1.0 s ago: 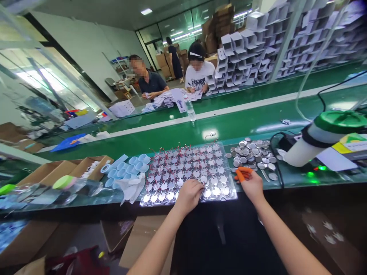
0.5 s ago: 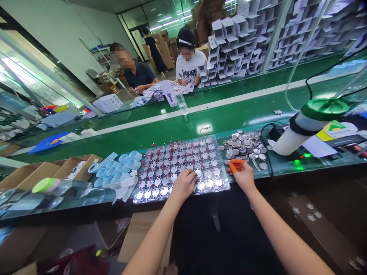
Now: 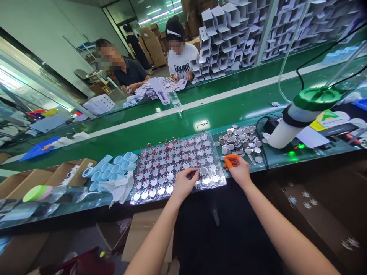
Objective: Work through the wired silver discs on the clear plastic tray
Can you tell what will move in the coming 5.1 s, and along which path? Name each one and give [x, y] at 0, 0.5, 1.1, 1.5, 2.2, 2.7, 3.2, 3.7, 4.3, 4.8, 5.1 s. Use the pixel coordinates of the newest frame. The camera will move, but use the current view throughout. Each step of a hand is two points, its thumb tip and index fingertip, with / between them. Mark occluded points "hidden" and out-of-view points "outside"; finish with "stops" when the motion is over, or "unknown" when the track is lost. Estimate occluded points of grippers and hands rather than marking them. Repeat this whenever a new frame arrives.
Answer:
wired silver disc: hidden hidden hidden hidden hidden hidden hidden hidden hidden [207, 173] [205, 161]
small silver disc: hidden hidden hidden hidden hidden [211, 172] [209, 171] [198, 167] [241, 132] hidden hidden
left hand: [198, 173]/[200, 171] [207, 178]/[210, 170] [209, 176]/[211, 171] [209, 176]/[212, 170] [207, 173]/[210, 170] [207, 174]/[211, 170] [207, 174]/[212, 172] [198, 170]/[198, 161] [241, 139]/[247, 127] [208, 180]/[209, 166] [205, 166]/[206, 159]
right hand: [225, 160]/[227, 158] [225, 160]/[228, 159] [218, 172]/[220, 170] [218, 173]/[220, 170] [217, 171]/[219, 170] [214, 171]/[217, 169] [215, 173]/[218, 170] [219, 171]/[222, 169] [225, 156]/[227, 157] stops

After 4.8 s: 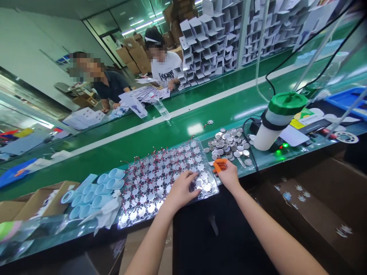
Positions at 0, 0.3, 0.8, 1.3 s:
wired silver disc: [198, 183] [195, 171] [183, 131] [183, 131]
left hand: [199, 190]/[200, 175] [195, 175]/[196, 168] [174, 142]/[171, 139] [172, 142]/[174, 144]

